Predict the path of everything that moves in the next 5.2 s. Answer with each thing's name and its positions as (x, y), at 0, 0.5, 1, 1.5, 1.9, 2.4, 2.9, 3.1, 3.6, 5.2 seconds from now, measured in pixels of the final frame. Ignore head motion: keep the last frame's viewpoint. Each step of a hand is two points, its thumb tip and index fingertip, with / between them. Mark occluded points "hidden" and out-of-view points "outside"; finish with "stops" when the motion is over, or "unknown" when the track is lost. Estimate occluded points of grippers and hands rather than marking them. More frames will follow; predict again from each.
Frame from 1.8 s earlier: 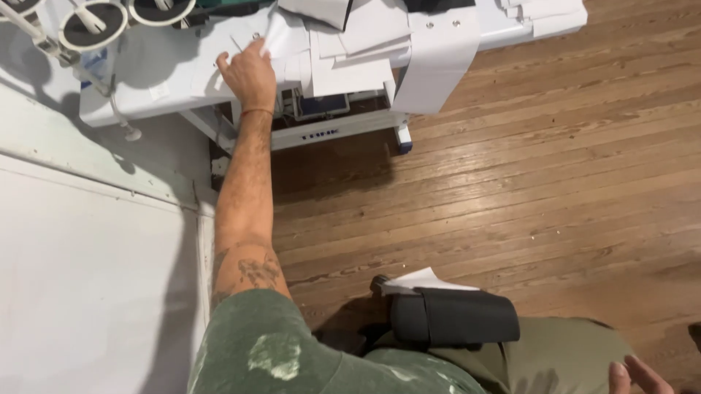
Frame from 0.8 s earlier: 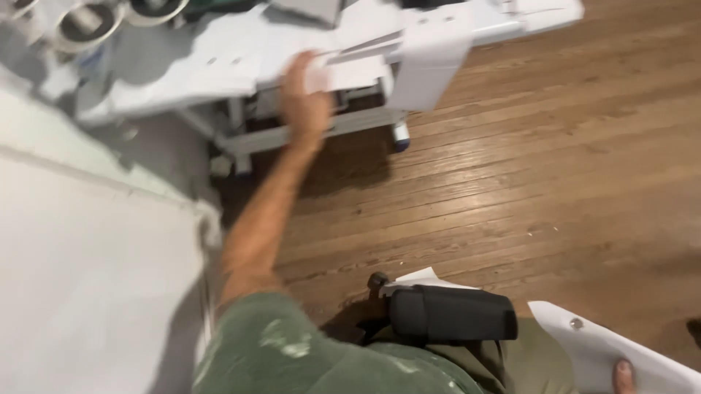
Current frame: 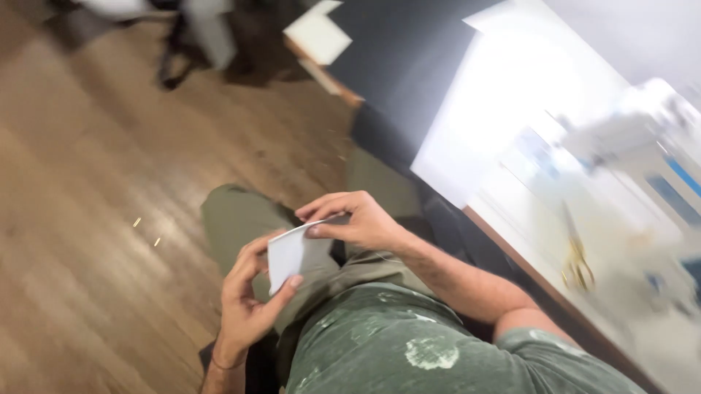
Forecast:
white fabric piece with two metal eyelets: (296, 254) (459, 237) (489, 209) (514, 141) (528, 169) (517, 181) (515, 168) (517, 171) (518, 170) hidden
stack of black fabric sheets: (400, 71) (400, 71) (438, 62) (459, 61) stops
left hand: (296, 277)/(275, 281) (445, 174)/(450, 147) (466, 118)/(477, 101) (525, 128)/(510, 128) (522, 165)/(533, 116) (517, 175)/(533, 135) (515, 164)/(522, 119) (520, 174)/(525, 125) (526, 166)/(524, 117) outside
right hand: (309, 233)/(307, 228) (493, 216)/(489, 209) (523, 212)/(523, 194) (581, 192)/(608, 174) (513, 227)/(533, 216) (518, 231)/(563, 217) (516, 226)/(555, 214) (517, 225)/(553, 215) (516, 223)/(542, 215) (264, 252)/(301, 244)

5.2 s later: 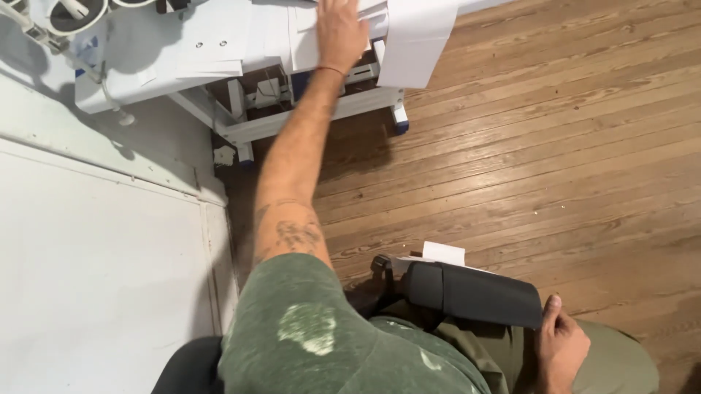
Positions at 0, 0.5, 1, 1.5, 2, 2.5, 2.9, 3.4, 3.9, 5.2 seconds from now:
left hand: (357, 17)/outside outside/(322, 10) (368, 8)/(364, 13) (607, 229)/(606, 221) outside outside outside outside outside outside
right hand: (555, 298)/(547, 335) (558, 286)/(550, 309) (563, 297)/(556, 331) (609, 388)/(583, 375) outside outside outside outside outside outside

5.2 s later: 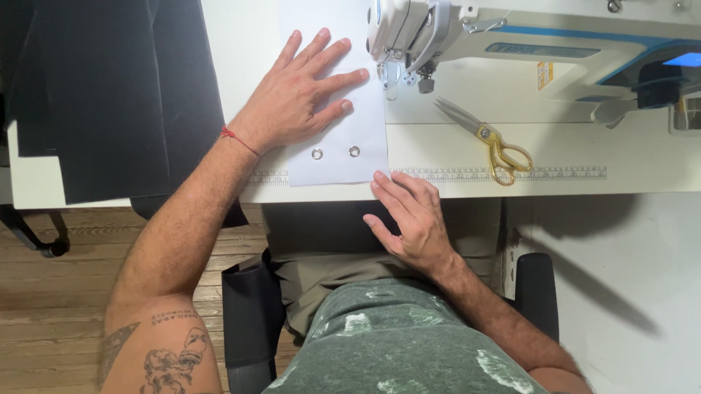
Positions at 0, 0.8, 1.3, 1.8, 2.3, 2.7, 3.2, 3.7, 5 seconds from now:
white fabric piece with two metal eyelets: (340, 126) (341, 129) (342, 124) (340, 119) (340, 120) (341, 114) (340, 106) (341, 95) (341, 70)
long white fabric strip: (326, 22) (327, 28) (327, 9) (325, 2) (325, 7) (326, 6) (329, 3) outside hidden
left hand: (349, 104)/(366, 75) (366, 165)/(365, 74) (365, 161)/(361, 60) (365, 158)/(361, 57) (364, 161)/(360, 58) (364, 153)/(361, 49) (363, 143)/(361, 39) (364, 131)/(361, 24) (363, 103)/outside
right hand: (365, 214)/(373, 187) (437, 191)/(448, 168) (566, 158)/(604, 131) (562, 151)/(599, 123) (563, 150)/(619, 121) (563, 154)/(604, 124) stops

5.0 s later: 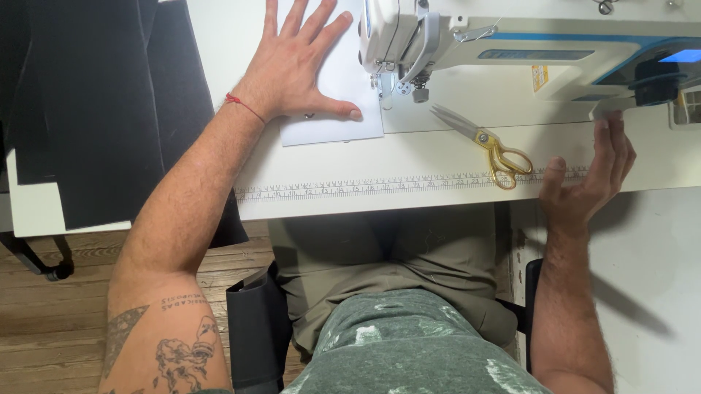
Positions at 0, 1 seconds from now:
white fabric piece with two metal eyelets: (335, 85) (336, 64)
left hand: (358, 116)/(349, 13) (359, 97)/outside

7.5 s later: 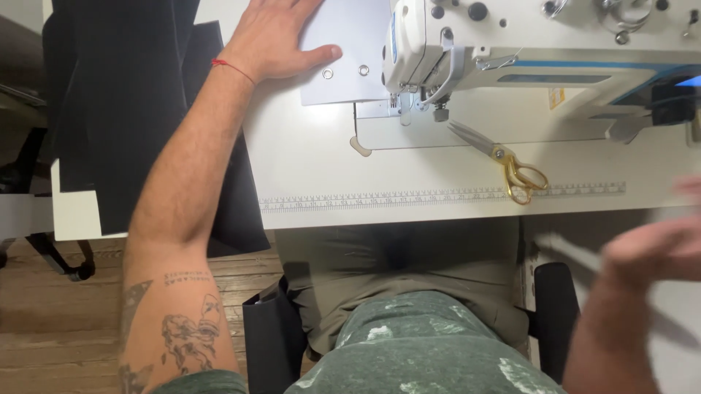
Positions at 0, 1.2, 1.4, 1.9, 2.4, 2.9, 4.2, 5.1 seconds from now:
white fabric piece with two metal eyelets: (345, 46) (323, 127) (337, 149) (339, 150) (340, 149) (341, 149) (338, 129) (339, 112)
long white fabric strip: hidden (226, 103) (241, 135) (235, 140) (227, 141) (220, 138) (215, 123) (220, 106)
left hand: (338, 51)/outside (307, 164)/(246, 115) (317, 197)/(256, 158) (300, 206)/(264, 151) (290, 188)/(279, 143) (293, 194)/(278, 143) (282, 173)/(273, 117) (280, 156)/(273, 101)

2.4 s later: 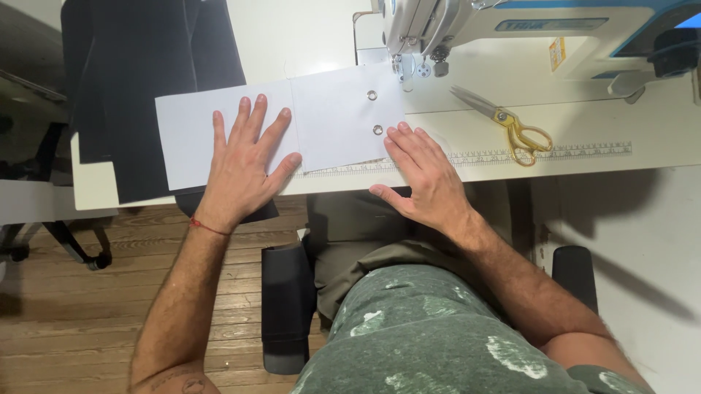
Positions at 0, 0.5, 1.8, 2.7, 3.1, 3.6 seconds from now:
white fabric piece with two metal eyelets: (348, 116) (349, 116) (345, 96) (346, 79) (345, 73) (344, 64)
long white fabric strip: (241, 109) (234, 107) (229, 92) (233, 75) (229, 69) (226, 58)
left hand: (302, 155)/(289, 113) (304, 161)/(288, 114) (293, 141)/(283, 87) (291, 125)/(282, 72) (291, 118)/(282, 66) (290, 109)/(281, 55)
right hand: (368, 190)/(384, 142) (374, 193)/(391, 151) (356, 196)/(392, 131) (359, 183)/(391, 122) (357, 179)/(391, 117) (356, 170)/(391, 108)

